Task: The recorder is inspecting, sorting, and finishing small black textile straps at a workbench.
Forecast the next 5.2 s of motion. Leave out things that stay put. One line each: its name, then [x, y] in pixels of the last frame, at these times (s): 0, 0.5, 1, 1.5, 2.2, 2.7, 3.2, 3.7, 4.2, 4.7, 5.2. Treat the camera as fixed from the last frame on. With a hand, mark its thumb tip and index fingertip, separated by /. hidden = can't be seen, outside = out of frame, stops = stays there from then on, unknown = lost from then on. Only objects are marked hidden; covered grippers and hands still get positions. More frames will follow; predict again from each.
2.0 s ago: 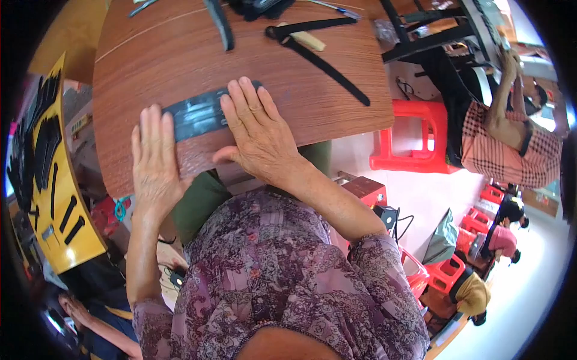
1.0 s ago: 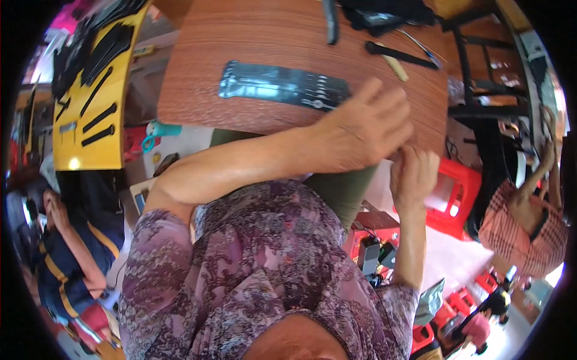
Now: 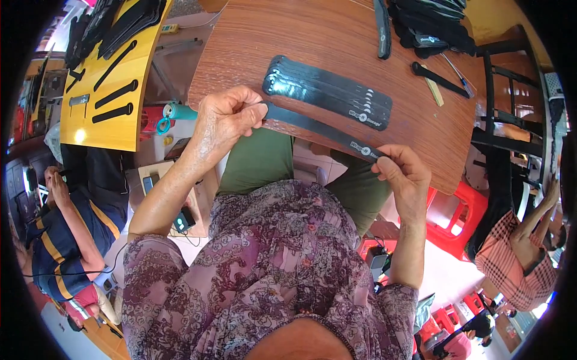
black hook-and-loop strap with white logo: [320, 128] [322, 112] stops
left hand: [265, 107]/[263, 111] [263, 96]/[261, 98] [262, 91]/[257, 94] [262, 92]/[257, 96] [263, 93]/[253, 93] [262, 91]/[253, 94] [258, 88]/[251, 91] [259, 87]/[252, 91] [259, 89]/[254, 92] stops
right hand: [381, 158]/[379, 152] [387, 139]/[384, 132] [383, 138]/[382, 130] [382, 135]/[379, 129] [382, 134]/[379, 129] [382, 132]/[381, 126] [380, 129]/[380, 125] [381, 129]/[387, 126] [381, 127]/[388, 125] [379, 132]/[387, 130] [378, 132]/[385, 130]

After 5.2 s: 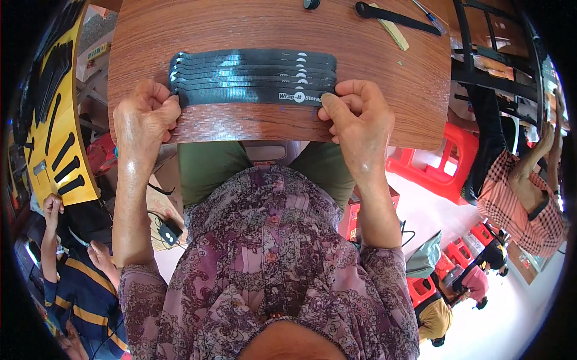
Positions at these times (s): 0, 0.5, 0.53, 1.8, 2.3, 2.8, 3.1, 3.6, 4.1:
left hand: [174, 98]/[169, 103] [174, 97]/[168, 101] [174, 96]/[168, 100] [235, 143]/[224, 57] [187, 126]/[157, 68] [165, 109]/[155, 80] [177, 104]/[161, 75] [163, 106]/[123, 70] [188, 102]/[149, 57]
right hand: [329, 97]/[339, 92] [328, 96]/[338, 94] [328, 96]/[337, 95] [252, 140]/[276, 66] [285, 135]/[325, 71] [333, 107]/[352, 82] [335, 107]/[352, 82] [335, 107]/[351, 82] [330, 108]/[349, 83]

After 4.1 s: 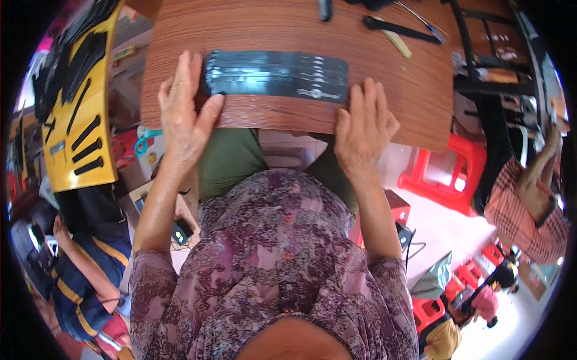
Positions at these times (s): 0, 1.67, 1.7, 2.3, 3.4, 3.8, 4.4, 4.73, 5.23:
left hand: [218, 95]/[188, 52] [213, 92]/[205, 70] [213, 92]/[206, 71] [215, 94]/[208, 76] [213, 94]/[210, 71] [211, 95]/[210, 70] [212, 94]/[207, 65] [211, 90]/[209, 63] [321, 45]/[342, 22]
right hand: [342, 111]/[359, 88] [334, 97]/[333, 84] [334, 97]/[333, 84] [331, 99]/[333, 85] [330, 101]/[333, 86] [332, 100]/[333, 85] [331, 99]/[331, 85] [338, 98]/[337, 84] [389, 89]/[392, 80]

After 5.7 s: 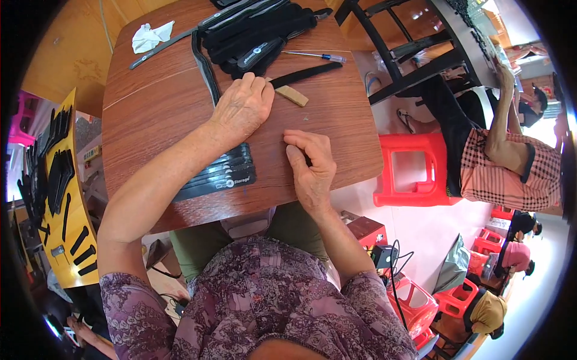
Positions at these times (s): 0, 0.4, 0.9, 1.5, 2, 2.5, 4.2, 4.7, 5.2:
black hook-and-loop strap with white logo: [300, 75] [300, 83] [287, 152] [222, 233] [203, 215] [202, 201] [201, 195] stops
left hand: [262, 102]/[266, 84] [270, 99]/[269, 82] [274, 172]/[276, 140] [205, 248]/[194, 241] [163, 223]/[162, 222] [161, 210]/[160, 209] [158, 204]/[158, 208] [158, 202]/[159, 206] unknown

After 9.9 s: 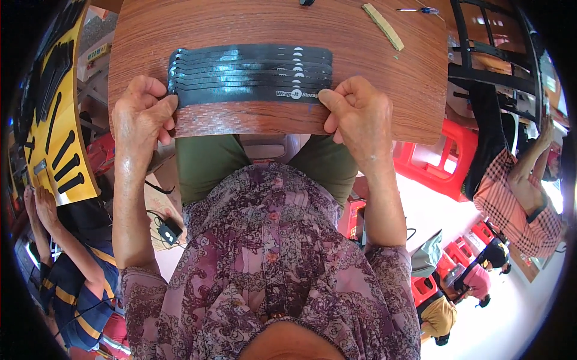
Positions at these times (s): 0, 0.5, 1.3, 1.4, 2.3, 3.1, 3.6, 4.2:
left hand: [172, 97]/[164, 95] [173, 94]/[167, 92] [146, 100]/[137, 83] [182, 112]/[150, 72] [217, 134]/[221, 58] [312, 66]/[332, 36] [316, 78]/[331, 39] unknown
right hand: [326, 94]/[335, 105] [339, 90]/[343, 100] [354, 101]/[358, 93] [329, 111]/[346, 85] [333, 108]/[360, 77] [324, 98]/[334, 99] stops

